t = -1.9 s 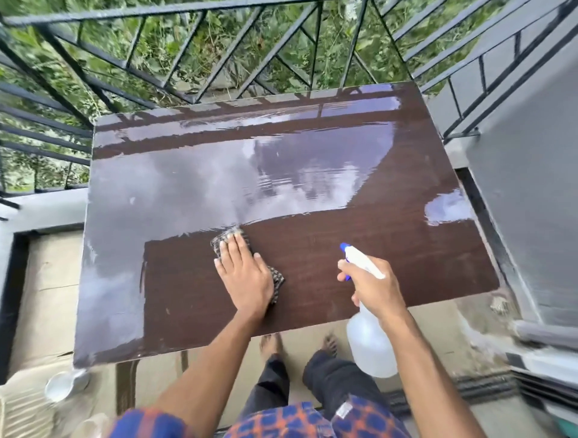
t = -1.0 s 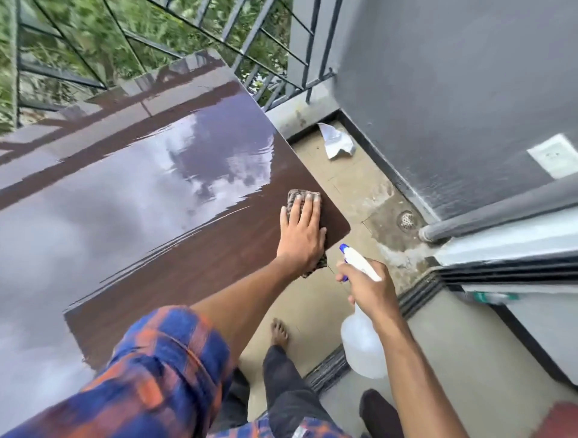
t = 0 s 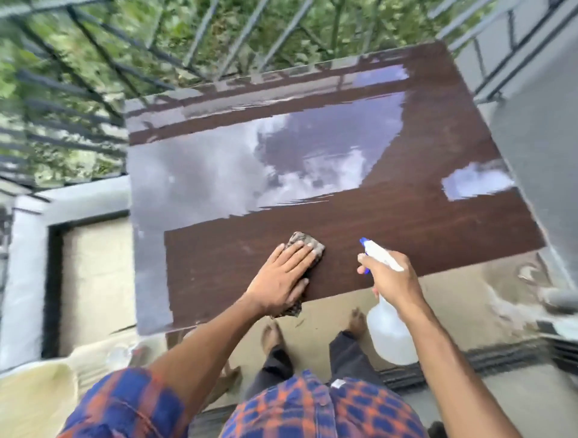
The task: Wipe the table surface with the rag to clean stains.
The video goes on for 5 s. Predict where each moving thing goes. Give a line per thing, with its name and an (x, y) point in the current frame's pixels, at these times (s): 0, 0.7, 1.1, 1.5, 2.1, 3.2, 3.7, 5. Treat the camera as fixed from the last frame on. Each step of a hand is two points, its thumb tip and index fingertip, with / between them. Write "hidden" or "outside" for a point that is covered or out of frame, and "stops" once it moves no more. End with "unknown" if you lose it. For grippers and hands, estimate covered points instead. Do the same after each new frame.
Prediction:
dark checkered rag: (298, 269) (182, 290) (276, 259) (177, 256) (249, 238) (212, 179) (156, 202) (153, 130)
white spray bottle with blue nozzle: (388, 307) (278, 303) (318, 315) (260, 293) (268, 254) (259, 184) (231, 171) (231, 147)
left hand: (305, 279)/(313, 252) (195, 285)/(178, 267) (285, 269)/(288, 242) (183, 248)/(173, 223) (258, 243)/(257, 220) (218, 174)/(216, 153) (161, 193)/(140, 182) (151, 119)/(136, 102)
right hand: (363, 258)/(360, 267) (241, 262)/(244, 274) (290, 266)/(288, 275) (226, 252)/(230, 260) (229, 223)/(237, 228) (223, 158)/(229, 169) (194, 145)/(206, 158) (193, 119)/(210, 133)

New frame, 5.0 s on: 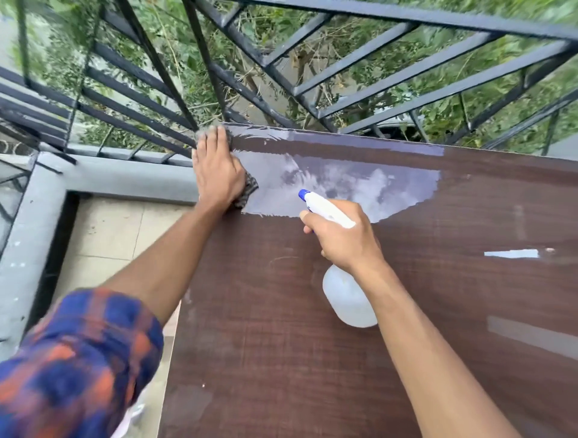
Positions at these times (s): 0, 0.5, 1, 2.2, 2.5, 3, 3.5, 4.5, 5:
dark checkered rag: (228, 169) (326, 168) (345, 216) (195, 413) outside (201, 414) outside outside outside
white spray bottle with blue nozzle: (346, 266) (374, 271) (404, 296) outside outside outside outside outside outside
left hand: (231, 157)/(218, 129) (337, 165)/(337, 134) (352, 227)/(349, 186) (194, 420)/(167, 395) outside/(147, 431) (207, 436)/(191, 395) outside outside outside
right hand: (307, 213)/(317, 228) (349, 209)/(346, 225) (394, 231)/(390, 248) (325, 421)/(331, 434) outside outside outside outside outside

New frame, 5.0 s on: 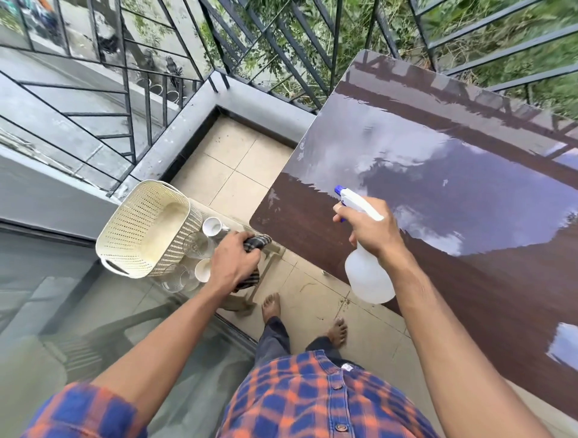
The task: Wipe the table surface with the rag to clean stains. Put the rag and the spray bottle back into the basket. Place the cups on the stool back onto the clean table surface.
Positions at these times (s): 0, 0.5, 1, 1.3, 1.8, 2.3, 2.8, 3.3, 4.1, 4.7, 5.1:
dark checkered rag: (250, 258) (183, 231) (123, 243) (143, 249) (162, 253) (152, 249) stops
white spray bottle with blue nozzle: (367, 251) (324, 226) (165, 165) (130, 193) (153, 214) (161, 213) stops
cream cup: (204, 270) (204, 270) (204, 270) (204, 270) (204, 270) (204, 270) (204, 270) (204, 270) (205, 270) (185, 257) (221, 153)
small white mug: (214, 228) (214, 228) (214, 228) (214, 228) (214, 228) (214, 228) (214, 228) (214, 228) (218, 231) (222, 193) (317, 149)
left hand: (256, 248)/(255, 235) (183, 212)/(178, 199) (112, 223)/(109, 223) (131, 236)/(125, 237) (154, 255)/(147, 247) (145, 242)/(138, 239) (136, 271)/(132, 273) (204, 288)/(193, 301) (218, 259)/(203, 278) (205, 255)/(183, 264) (242, 158)/(212, 154)
right hand: (339, 208)/(340, 218) (289, 186)/(289, 194) (117, 142)/(131, 152) (100, 180)/(110, 175) (128, 212)/(135, 202) (162, 221)/(155, 201) (178, 223)/(174, 219) (224, 236)/(211, 217) (229, 235)/(214, 226) (217, 206)/(219, 183) (305, 164)/(315, 138)

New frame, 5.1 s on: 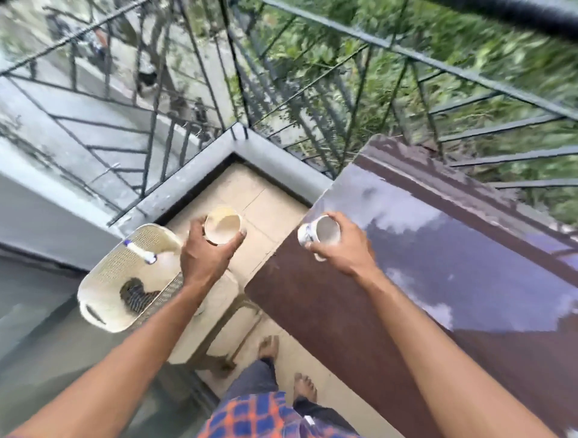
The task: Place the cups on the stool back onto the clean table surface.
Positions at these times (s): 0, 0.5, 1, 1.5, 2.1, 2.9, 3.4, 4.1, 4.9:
cream cup: (223, 227) (369, 183) (385, 169) (381, 171) stops
small white mug: (321, 233) (444, 214) (433, 190) (428, 193) stops
wide clear drinking glass: hidden hidden hidden hidden hidden (149, 336) (151, 337) (232, 258) (499, 237)
clear drinking glass: hidden hidden hidden hidden hidden (180, 301) (185, 302) (297, 246) (560, 279)
left hand: (244, 231)/(214, 222) (383, 196)/(363, 178) (394, 180)/(380, 160) (390, 185)/(371, 157) (248, 262)/(244, 265) (175, 341)/(142, 346) (179, 338)/(148, 341) (257, 268)/(222, 251) (496, 259)/(476, 223)
right hand: (307, 245)/(319, 219) (424, 213)/(444, 203) (418, 191)/(440, 178) (410, 197)/(444, 179) (328, 249)/(327, 248) (179, 320)/(188, 284) (179, 321)/(193, 291) (282, 259)/(308, 235) (531, 278)/outside

